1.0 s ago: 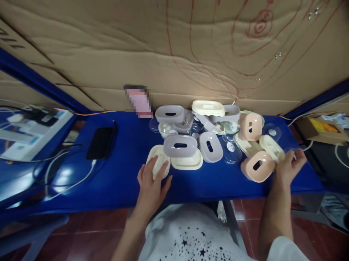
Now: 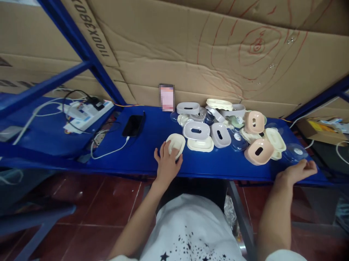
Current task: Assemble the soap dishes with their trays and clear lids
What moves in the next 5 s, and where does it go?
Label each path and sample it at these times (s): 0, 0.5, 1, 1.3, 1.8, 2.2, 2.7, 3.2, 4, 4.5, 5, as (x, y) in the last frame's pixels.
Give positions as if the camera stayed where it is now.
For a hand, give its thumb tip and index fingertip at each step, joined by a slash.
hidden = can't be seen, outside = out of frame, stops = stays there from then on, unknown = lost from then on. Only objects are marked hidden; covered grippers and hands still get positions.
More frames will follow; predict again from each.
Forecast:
cream soap tray: (175, 145) (176, 143) (179, 165) (188, 166) (189, 165) (189, 165) (190, 164) (191, 164) (190, 165) (192, 157) (190, 157)
grey slotted soap dish: (196, 130) (196, 130) (195, 132) (190, 153) (189, 153) (191, 153) (191, 153) (190, 152) (189, 154) stops
left hand: (180, 154)/(179, 151) (176, 154)/(174, 145) (171, 175)/(173, 163) (183, 168)/(183, 150) (183, 166)/(184, 150) (187, 165)/(185, 146) (188, 165)/(184, 146) (188, 165)/(185, 146) (186, 167)/(184, 147) (188, 169)/(186, 145) (188, 170)/(188, 150)
right hand: (303, 161)/(310, 160) (281, 154)/(286, 150) (199, 142)/(191, 139) (196, 163)/(186, 162) (191, 166)/(185, 161) (194, 166)/(188, 159) (193, 165)/(191, 152) (193, 165)/(192, 154) (194, 166)/(190, 159) (198, 168)/(192, 162) (196, 166)/(189, 161)

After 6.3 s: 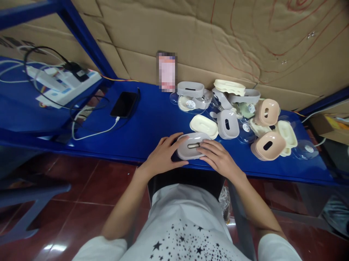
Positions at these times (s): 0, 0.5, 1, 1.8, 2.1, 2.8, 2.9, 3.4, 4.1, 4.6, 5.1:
cream soap tray: (193, 146) (194, 148) (190, 144) (182, 139) (183, 139) hidden hidden hidden (151, 127) (149, 122) (149, 122)
grey slotted soap dish: (193, 146) (194, 148) (190, 143) (182, 140) (183, 139) (193, 152) (194, 153) (193, 151) (148, 127) (147, 123) (147, 123)
clear lid with sticker: (191, 104) (191, 104) (191, 104) (187, 129) (185, 131) (194, 149) (194, 149) (194, 149) (148, 124) (146, 120) (146, 120)
cream soap tray: (204, 127) (204, 127) (204, 127) (204, 127) (204, 127) (204, 127) (204, 127) (204, 127) (204, 127) (202, 143) (200, 147)
left hand: (187, 161)/(188, 137) (186, 161)/(189, 144) (181, 154)/(185, 143) (176, 151)/(174, 130) (176, 151)/(169, 122) (187, 165)/(190, 140) (186, 164)/(191, 143) (186, 163)/(191, 149) (147, 137)/(141, 125) (186, 153)/(192, 142) (190, 156)/(193, 143)
right hand: (201, 159)/(195, 151) (200, 162)/(196, 153) (202, 140)/(196, 131) (189, 127)/(186, 115) (189, 124)/(183, 114) (199, 166)/(195, 147) (197, 167)/(194, 147) (204, 167)/(199, 151) (215, 148)/(216, 132) (213, 155)/(208, 151) (225, 145)/(223, 134)

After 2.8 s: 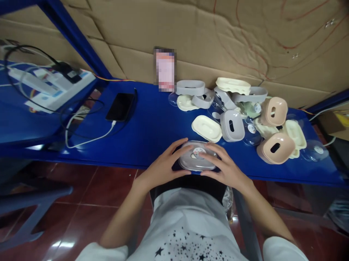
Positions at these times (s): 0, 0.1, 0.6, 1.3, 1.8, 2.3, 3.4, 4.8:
grey slotted soap dish: (196, 158) (197, 158) (197, 156) (148, 131) (149, 127) stops
clear lid with sticker: (197, 154) (197, 155) (197, 154) (147, 128) (147, 124) stops
cream soap tray: (207, 128) (207, 128) (207, 128) (207, 128) (212, 148) (207, 152) (203, 155) (203, 154)
grey slotted soap dish: (232, 125) (232, 125) (232, 125) (232, 125) (232, 125) (227, 129) (202, 153) (204, 156)
clear lid with sticker: (216, 115) (216, 115) (216, 115) (216, 115) (216, 115) (216, 115) (216, 115) (208, 158)
left hand: (190, 172)/(193, 145) (189, 171)/(194, 148) (188, 170)/(194, 155) (145, 143)/(139, 130) (188, 159)/(195, 146) (193, 162)/(195, 148) (193, 167)/(195, 160) (197, 173)/(190, 145)
right hand: (202, 173)/(198, 154) (201, 174)/(197, 154) (208, 173)/(202, 158) (220, 152)/(221, 135) (218, 160)/(211, 156) (230, 149)/(228, 138) (210, 172)/(204, 163) (235, 146)/(223, 143)

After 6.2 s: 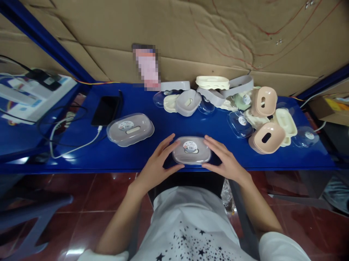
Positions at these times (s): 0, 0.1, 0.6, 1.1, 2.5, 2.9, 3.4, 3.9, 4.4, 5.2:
cream soap tray: (191, 152) (191, 150) (185, 149) (144, 146) (145, 141) stops
grey slotted soap dish: (191, 152) (191, 150) (185, 149) (143, 146) (143, 141) stops
clear lid with sticker: (191, 148) (191, 147) (183, 146) (140, 143) (141, 139) stops
cream soap tray: (171, 104) (171, 104) (171, 104) (171, 104) (190, 143) (192, 159) (194, 147) (191, 152) (190, 154) (172, 133)
grey slotted soap dish: (188, 103) (188, 103) (188, 103) (188, 103) (219, 133) (196, 146) (194, 146) (191, 150) (191, 152) (191, 131)
clear lid with sticker: (240, 124) (240, 124) (240, 124) (237, 124) (239, 126) (239, 126) (239, 126) (227, 136) (192, 149) (192, 128)
left hand: (182, 164)/(181, 142) (181, 164)/(184, 146) (174, 162)/(176, 149) (138, 161)/(129, 147) (196, 158)/(207, 150) (182, 158)/(182, 142) (184, 161)/(188, 152) (183, 162)/(183, 154) (184, 164)/(181, 143) (152, 159)/(154, 150)
right hand: (203, 164)/(203, 140) (203, 163)/(200, 144) (208, 158)/(212, 135) (224, 137)/(227, 124) (223, 150)/(222, 138) (207, 163)/(200, 151) (211, 153)/(205, 140) (224, 148)/(226, 137) (203, 167)/(192, 156) (194, 145)/(187, 133)

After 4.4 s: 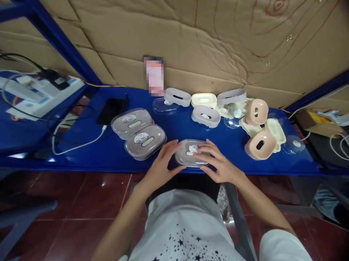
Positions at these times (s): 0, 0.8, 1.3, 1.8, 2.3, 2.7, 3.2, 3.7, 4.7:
cream soap tray: (148, 141) (148, 141) (137, 140) stops
grey slotted soap dish: (146, 142) (146, 142) (135, 141) stops
clear lid with sticker: (144, 139) (144, 139) (133, 137) stops
cream soap tray: (191, 154) (175, 136) (167, 126) stops
grey slotted soap dish: (192, 153) (192, 134) (166, 126) stops
clear lid with sticker: (193, 150) (193, 131) (166, 122) stops
grey slotted soap dish: (206, 116) (206, 116) (206, 116) (211, 127) (207, 129) (191, 150) (183, 154) (182, 150) (203, 148)
cream soap tray: (204, 99) (204, 99) (204, 99) (204, 99) (204, 99) (203, 100) (204, 103) (205, 149) (203, 148)
left hand: (184, 165)/(183, 144) (154, 159)/(157, 150) (139, 160)/(141, 151) (192, 163)/(199, 154) (198, 152)/(202, 142) (184, 165)/(188, 161) (174, 172)/(177, 167) (173, 168)/(176, 162) (192, 160)/(198, 155)
right hand: (202, 168)/(193, 157) (194, 147)/(188, 136) (186, 127)/(183, 113) (215, 140)/(211, 132) (213, 143)/(205, 136) (207, 108)/(203, 103) (208, 110)/(206, 111) (203, 165)/(199, 163) (212, 164)/(208, 156)

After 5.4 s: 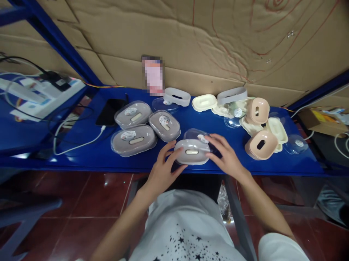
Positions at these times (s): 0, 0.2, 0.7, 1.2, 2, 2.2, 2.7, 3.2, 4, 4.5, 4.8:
grey slotted soap dish: (191, 152) (193, 151) (204, 137) (193, 120) stops
cream soap tray: (191, 152) (193, 151) (204, 137) (192, 121) stops
clear lid with sticker: (198, 138) (194, 148) (205, 134) (193, 117) stops
grey slotted soap dish: (177, 96) (177, 96) (177, 96) (176, 97) (180, 148) (177, 147) (171, 143) (201, 144) (200, 149) (196, 150) (195, 149)
cream soap tray: (204, 102) (204, 102) (204, 102) (204, 102) (203, 101) (203, 101) (202, 145) (207, 157) (202, 150) (196, 151) (194, 150)
left hand: (183, 163)/(183, 149) (186, 162)/(187, 148) (184, 161)/(186, 148) (181, 160)/(184, 152) (178, 162)/(182, 158) (173, 163)/(177, 159) (167, 162)/(171, 157) (200, 157)/(204, 152) (195, 164)/(202, 159) (191, 165)/(198, 159) (189, 164)/(197, 159)
right hand: (208, 153)/(206, 136) (201, 163)/(197, 146) (208, 149)/(207, 134) (182, 103)/(180, 96) (205, 118)/(199, 113) (206, 107)/(203, 107) (207, 158)/(202, 154) (214, 159)/(217, 141) (210, 162)/(203, 153) (204, 163)/(198, 159) (203, 163)/(197, 159)

